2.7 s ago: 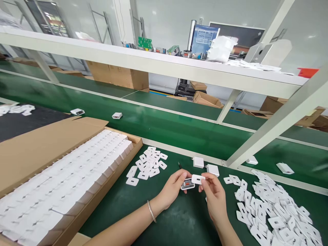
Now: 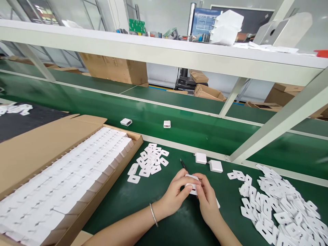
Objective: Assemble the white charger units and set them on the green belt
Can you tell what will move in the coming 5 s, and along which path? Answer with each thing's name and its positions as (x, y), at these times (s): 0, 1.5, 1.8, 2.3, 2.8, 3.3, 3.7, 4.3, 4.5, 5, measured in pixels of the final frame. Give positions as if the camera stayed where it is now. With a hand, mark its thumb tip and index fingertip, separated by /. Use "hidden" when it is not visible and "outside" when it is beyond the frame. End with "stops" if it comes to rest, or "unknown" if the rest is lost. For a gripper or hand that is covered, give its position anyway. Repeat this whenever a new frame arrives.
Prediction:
white charger body: (192, 183) (194, 185) (195, 185) (195, 187) (193, 186) (196, 179) (195, 181) (190, 176) stops
white slotted cover plate: (192, 189) (195, 189) (196, 191) (195, 197) (193, 193) (197, 187) (196, 189) (194, 181) stops
left hand: (193, 185)/(201, 184) (191, 186)/(201, 179) (194, 192)/(200, 179) (192, 198)/(202, 185) (188, 183)/(197, 177) (194, 183)/(192, 178) (192, 183)/(193, 177) (191, 174)/(185, 175) (191, 174)/(186, 171) (190, 173)/(185, 170)
right hand: (197, 182)/(191, 178) (198, 183)/(193, 179) (201, 189)/(195, 176) (195, 197)/(196, 177) (196, 188)/(193, 177) (199, 184)/(196, 172) (194, 187)/(194, 175) (190, 185)/(195, 170) (191, 183)/(195, 170) (191, 184)/(194, 174)

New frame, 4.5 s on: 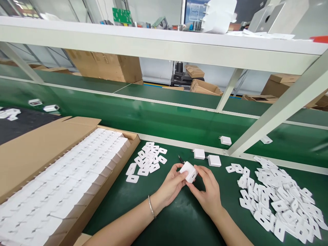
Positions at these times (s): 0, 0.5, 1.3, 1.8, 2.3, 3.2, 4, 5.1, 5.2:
white charger body: (188, 172) (187, 172) (187, 173) (182, 168) (175, 164) (187, 180) (192, 174) (194, 177) (194, 177)
white slotted cover plate: (192, 176) (192, 176) (192, 177) (184, 182) (177, 185) (153, 176) stops
white slotted cover plate: (215, 196) (215, 196) (215, 196) (215, 196) (215, 196) (190, 182) (192, 178) (195, 182) (195, 181)
left hand: (189, 170)/(185, 168) (188, 169)/(184, 167) (188, 170)/(183, 167) (183, 165)/(178, 164) (176, 162)/(171, 160) (188, 168)/(190, 171) (192, 176)/(194, 170) (191, 180)/(198, 170) (191, 179)/(198, 171)
right hand: (190, 179)/(193, 166) (190, 180)/(193, 170) (188, 181)/(193, 174) (191, 175)/(194, 166) (187, 200)/(178, 185) (191, 184)/(187, 179) (197, 176)/(193, 168) stops

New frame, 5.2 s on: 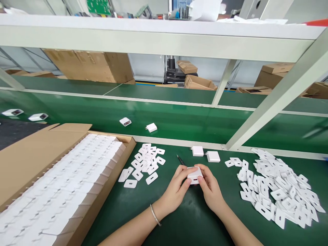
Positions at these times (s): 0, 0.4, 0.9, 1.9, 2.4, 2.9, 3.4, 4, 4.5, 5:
white charger body: (194, 175) (192, 176) (193, 176) (188, 174) (194, 177) (194, 180) (115, 133) (123, 137) (124, 137) (120, 138)
white slotted cover plate: (195, 180) (193, 181) (194, 179) (185, 181) (195, 186) hidden hidden hidden hidden hidden
left hand: (191, 178)/(198, 169) (191, 176)/(199, 174) (193, 177)/(198, 172) (180, 166)/(186, 167) (192, 173)/(195, 167) (195, 177)/(190, 169) (125, 134)/(114, 130) (129, 136)/(119, 135) (127, 138)/(118, 135) (125, 137)/(114, 136)
right hand: (198, 175)/(194, 168) (197, 174)/(192, 172) (195, 175)/(192, 171) (190, 181)/(191, 170) (191, 181)/(193, 166) (188, 187)/(193, 165) (196, 173)/(198, 163) (195, 171)/(196, 165) (195, 172)/(195, 166) (196, 175)/(193, 170)

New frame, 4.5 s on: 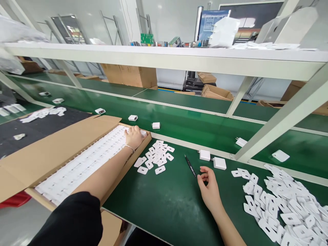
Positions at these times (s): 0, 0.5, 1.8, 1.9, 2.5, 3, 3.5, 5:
white charger body: (133, 118) (133, 118) (133, 118) (133, 118) (189, 132) (202, 163) (194, 171) (220, 171)
white charger body: (100, 111) (100, 111) (100, 111) (100, 111) (100, 111) (100, 111) (100, 111) (188, 134)
white slotted cover plate: hidden hidden hidden hidden hidden (225, 177) (214, 170) (214, 175)
left hand: (145, 133)/(139, 130) (144, 132)/(136, 130) (144, 132)/(139, 123) (150, 129)/(147, 119) (188, 136)/(188, 129) (195, 174)/(198, 156) (189, 164)/(195, 174) (190, 136)/(191, 131)
right hand: (199, 173)/(200, 168) (199, 176)/(198, 171) (206, 171)/(203, 165) (213, 169)/(212, 160) (227, 174)/(230, 163) (233, 178)/(226, 171) (214, 172)/(213, 169) (220, 163)/(210, 167)

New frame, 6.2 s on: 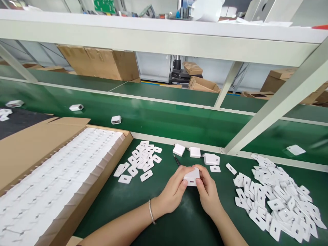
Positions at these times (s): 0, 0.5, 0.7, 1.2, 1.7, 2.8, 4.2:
white charger body: (192, 176) (189, 175) (190, 176) (168, 171) (57, 208) (47, 236) (47, 236)
white charger body: (116, 120) (116, 120) (116, 120) (116, 120) (116, 120) (182, 131) (150, 165)
white slotted cover plate: (192, 182) (190, 182) (190, 182) (172, 178) (69, 204) (54, 228) (54, 228)
white slotted cover plate: (215, 169) (215, 169) (215, 169) (215, 169) hidden (200, 169) (187, 176)
left hand: (188, 179)/(196, 171) (189, 175)/(195, 176) (187, 173)/(195, 177) (167, 168)/(168, 154) (58, 207)/(58, 195) (182, 129)/(183, 126) (167, 163)/(180, 176)
right hand: (196, 176)/(191, 169) (192, 174)/(187, 172) (191, 174)/(188, 172) (191, 175)/(197, 158) (205, 172)/(210, 167) (202, 169)/(200, 170) (189, 174)/(188, 174)

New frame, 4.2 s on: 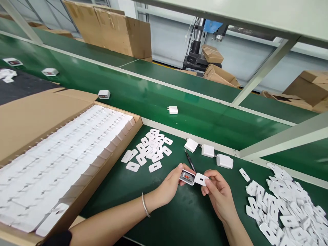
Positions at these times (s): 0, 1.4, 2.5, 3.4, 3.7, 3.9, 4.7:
white charger body: (188, 177) (198, 185) (205, 188) (209, 190) (207, 191) (206, 191) (75, 180)
white slotted cover plate: (201, 179) (197, 189) (198, 187) (198, 191) (196, 187) (196, 188) (96, 170)
left hand: (182, 162)/(193, 177) (196, 185)/(202, 178) (195, 180)/(206, 178) (196, 185)/(206, 186) (192, 179)/(205, 180) (197, 185)/(205, 179) (95, 173)/(85, 157)
right hand: (206, 178)/(204, 177) (200, 184)/(198, 170) (202, 181)/(195, 176) (202, 187)/(195, 178) (202, 182)/(195, 177) (198, 184)/(195, 175) (205, 175)/(209, 162)

